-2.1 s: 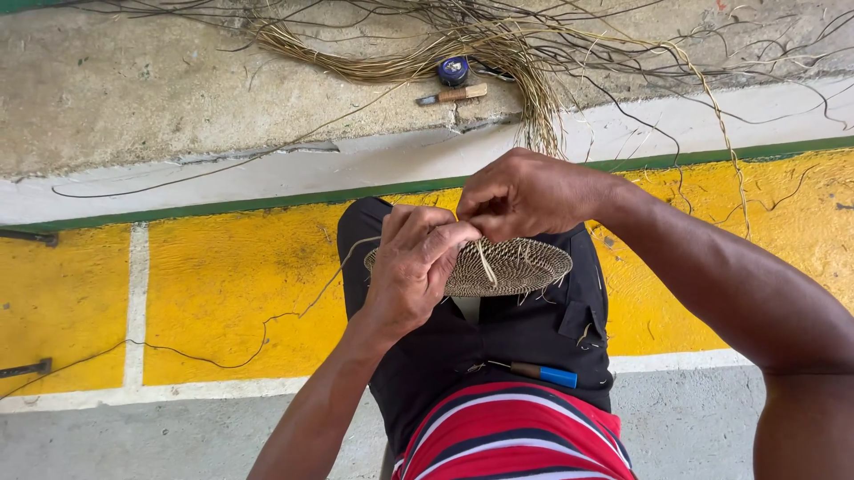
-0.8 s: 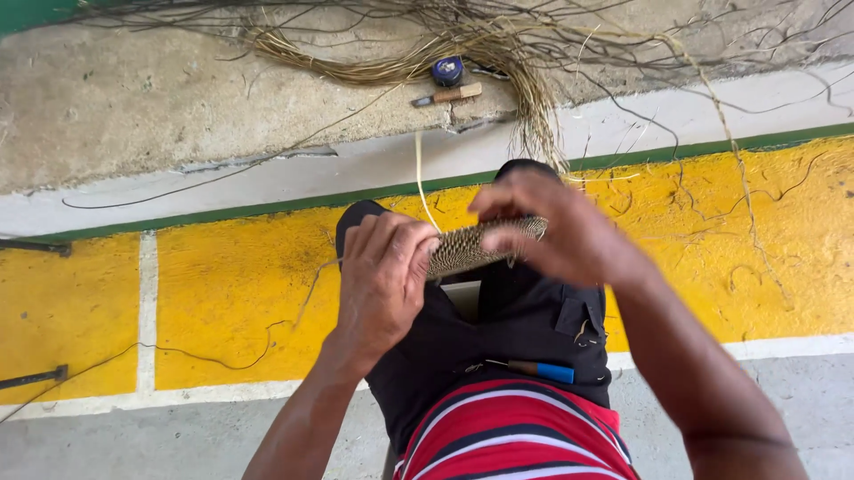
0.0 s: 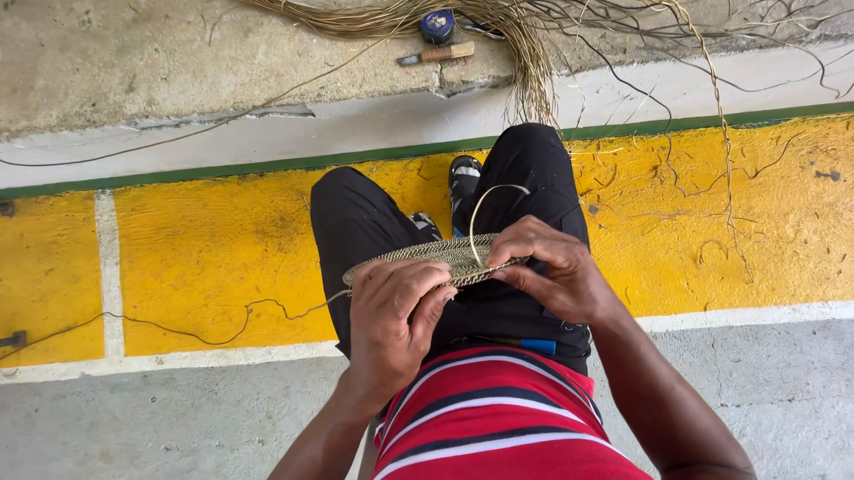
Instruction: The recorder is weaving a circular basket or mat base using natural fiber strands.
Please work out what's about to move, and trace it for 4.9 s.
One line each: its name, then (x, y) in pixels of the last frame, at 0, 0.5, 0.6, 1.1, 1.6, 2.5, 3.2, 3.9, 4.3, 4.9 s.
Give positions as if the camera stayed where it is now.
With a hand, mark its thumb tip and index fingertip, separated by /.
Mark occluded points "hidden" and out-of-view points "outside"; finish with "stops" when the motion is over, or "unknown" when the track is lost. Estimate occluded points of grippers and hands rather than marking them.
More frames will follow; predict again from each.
round woven fiber basket base: (438, 264) (433, 257) (435, 256) (427, 245) (432, 234) (428, 233) (429, 235) (431, 240) (433, 237) (434, 231)
pale fiber weaving strand: (480, 200) (473, 187) (473, 185) (440, 178) (489, 161) (497, 193) (495, 190) (471, 218) (455, 205) (440, 185)
left hand: (450, 287)/(446, 272) (460, 268)/(440, 258) (459, 266)/(438, 259) (437, 235)/(440, 222) (441, 220)/(445, 205) (429, 214)/(459, 180) (439, 211)/(444, 194) (443, 233)/(437, 218) (439, 232)/(438, 216) (431, 216)/(440, 201)
right hand: (496, 278)/(494, 263) (490, 270)/(481, 254) (489, 267)/(479, 251) (466, 192)/(459, 194) (482, 188)/(480, 202) (469, 223)/(473, 210) (466, 213)/(472, 205) (473, 201)/(458, 189) (457, 178)/(457, 177) (417, 128)/(453, 148)

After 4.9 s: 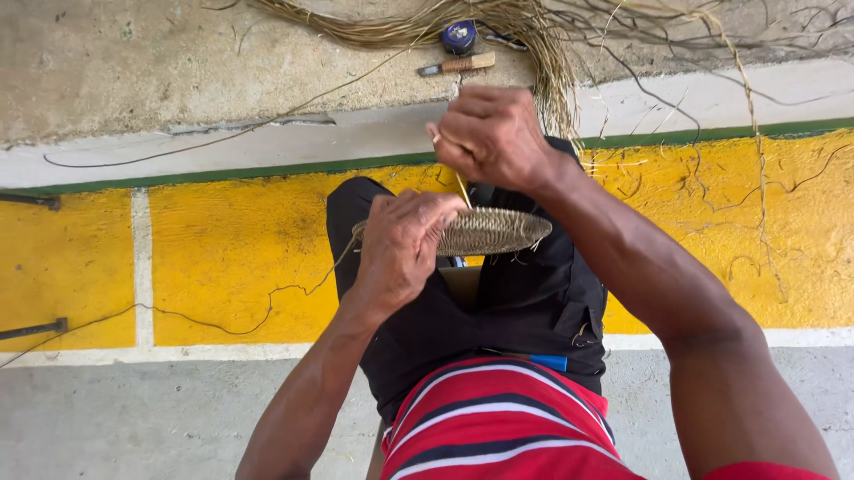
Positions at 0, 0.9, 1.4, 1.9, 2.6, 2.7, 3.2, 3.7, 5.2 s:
round woven fiber basket base: (455, 232) (447, 236) (446, 236) (446, 235) (448, 234) (448, 232) (448, 253) (447, 251) (440, 235)
pale fiber weaving strand: (462, 188) (494, 201) (494, 202) (496, 198) (500, 199) (497, 199) (486, 250) (478, 230) (484, 197)
left hand: (452, 217)/(461, 203) (449, 218)/(468, 195) (449, 217)/(471, 192) (456, 210)/(464, 191) (461, 209)/(463, 197) (462, 208)/(462, 197) (451, 251)/(449, 240) (457, 253)/(455, 242) (443, 211)/(452, 188)
right hand: (441, 133)/(475, 153) (488, 223)/(491, 208) (480, 215)/(484, 206) (481, 217)/(482, 206) (485, 213)/(487, 206) (482, 215)/(484, 208) (495, 250)/(487, 235) (484, 205)/(485, 207) (486, 219)/(493, 207)

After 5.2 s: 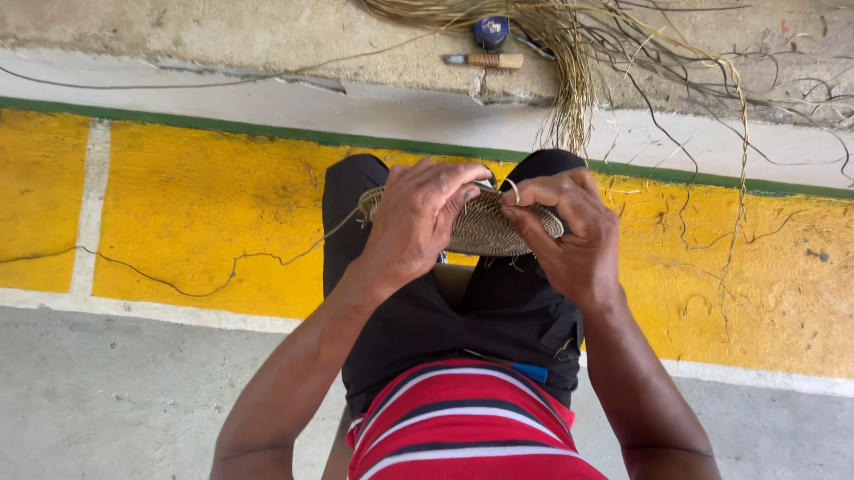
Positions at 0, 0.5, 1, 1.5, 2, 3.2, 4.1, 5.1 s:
round woven fiber basket base: (462, 220) (472, 210) (475, 207) (485, 224) (483, 226) (477, 228) (481, 217) (478, 217)
blue-handled awl: (514, 367) (514, 356) (525, 364) (529, 264) (528, 268) (523, 272) (524, 269) (516, 270)
pale fiber weaving strand: (514, 188) (527, 157) (509, 133) (513, 198) (515, 208) (514, 220) (522, 204) (518, 199)
left hand: (468, 196)/(483, 173) (500, 176)/(495, 172) (491, 172)/(483, 160) (496, 221)/(494, 205) (497, 229)/(495, 216) (495, 239)/(489, 224) (495, 235)/(487, 217) (482, 238)/(470, 220)
right hand: (511, 211)/(523, 200) (518, 358)/(513, 347) (520, 367)/(525, 353) (525, 276)/(518, 237) (532, 276)/(516, 244) (520, 275)/(511, 243) (529, 265)/(508, 230) (519, 258)/(495, 232)

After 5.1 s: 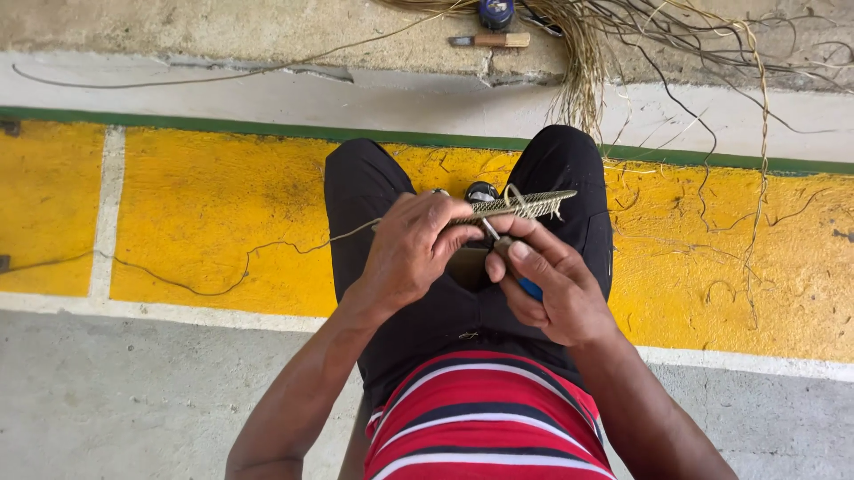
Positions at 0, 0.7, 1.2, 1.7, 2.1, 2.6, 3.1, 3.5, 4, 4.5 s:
round woven fiber basket base: (474, 211) (474, 211) (478, 212) (474, 209) (474, 206) (479, 208) (476, 201) (480, 226) (458, 224) (463, 221)
blue-handled awl: (514, 263) (507, 262) (504, 262) (497, 254) (491, 255) (489, 256) (523, 309) (537, 354) stops
pale fiber weaving strand: (514, 191) (517, 186) (521, 189) (518, 180) (520, 185) (525, 185) (508, 160) (505, 207) (515, 259) (513, 249)
left hand: (479, 232)/(466, 213) (473, 231)/(464, 213) (471, 228)/(458, 214) (467, 223)/(454, 209) (465, 228)/(453, 214) (464, 228)/(451, 213) (453, 209)/(432, 200) (447, 228)/(428, 218) (466, 263)/(456, 243) (467, 256)/(484, 240)
right hand: (517, 251)/(492, 226) (511, 249)/(489, 222) (497, 263)/(488, 227) (499, 254)/(481, 220) (490, 254)/(476, 223) (482, 257)/(472, 223) (511, 319)/(508, 278) (539, 319)/(538, 307) (504, 261)/(515, 241) (498, 256)/(514, 245)

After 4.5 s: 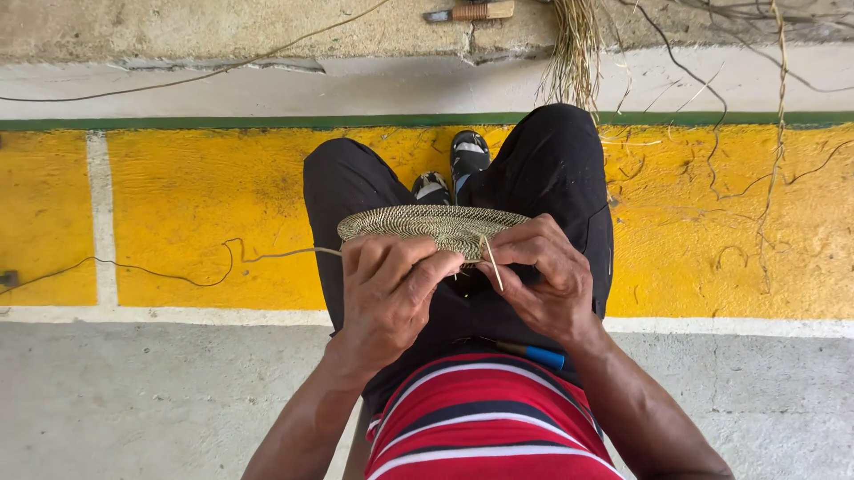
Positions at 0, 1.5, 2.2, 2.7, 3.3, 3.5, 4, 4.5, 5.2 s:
round woven fiber basket base: (438, 233) (434, 222) (435, 222) (438, 222) (450, 233) (445, 219) (444, 205) (441, 204) (436, 204)
pale fiber weaving strand: (492, 261) (501, 199) (501, 199) (505, 193) (488, 206) (487, 155) (476, 147) hidden hidden
left hand: (445, 270)/(460, 255) (461, 216)/(464, 196) (457, 224)/(489, 181) (456, 225)/(492, 185) (459, 227)/(468, 212) (459, 201)/(470, 186) (453, 175)/(470, 158) (454, 178)/(476, 156) (456, 175)/(486, 149)
right hand: (478, 267)/(493, 256) (500, 234)/(519, 225) (492, 230)/(509, 228) (486, 220)/(500, 220) (494, 183)/(486, 181) (500, 131)/(483, 120) (476, 101)/(505, 125) (504, 193)/(490, 178) (502, 183)/(508, 172)

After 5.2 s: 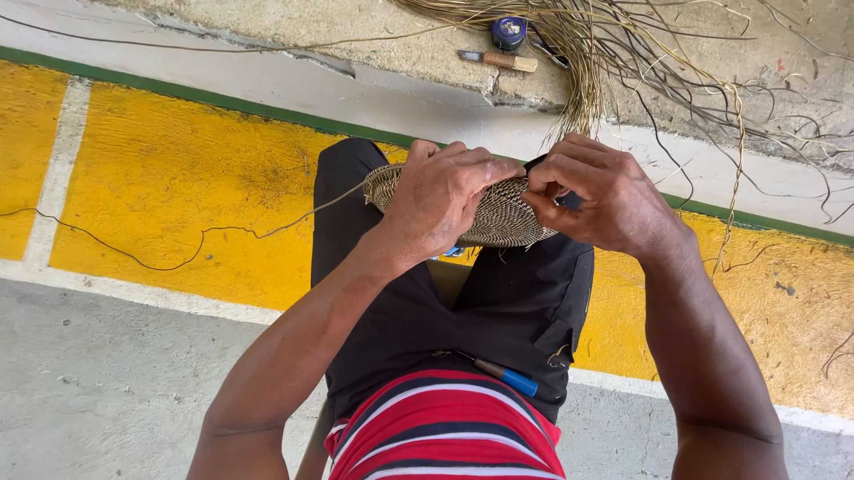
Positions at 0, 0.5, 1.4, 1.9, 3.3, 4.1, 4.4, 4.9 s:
left hand: (485, 185)/(517, 168) (485, 186)/(513, 161) (488, 185)/(497, 173) (486, 184)/(503, 169) (487, 185)/(513, 167) (485, 200)/(514, 180) (483, 204)/(508, 188) (482, 220)/(490, 207)
right hand: (527, 199)/(538, 189) (516, 189)/(525, 176) (502, 146)/(530, 167) (510, 156)/(552, 184) (523, 192)/(526, 177) (515, 188)/(501, 169) (510, 163)/(500, 165) (501, 202)/(501, 206)

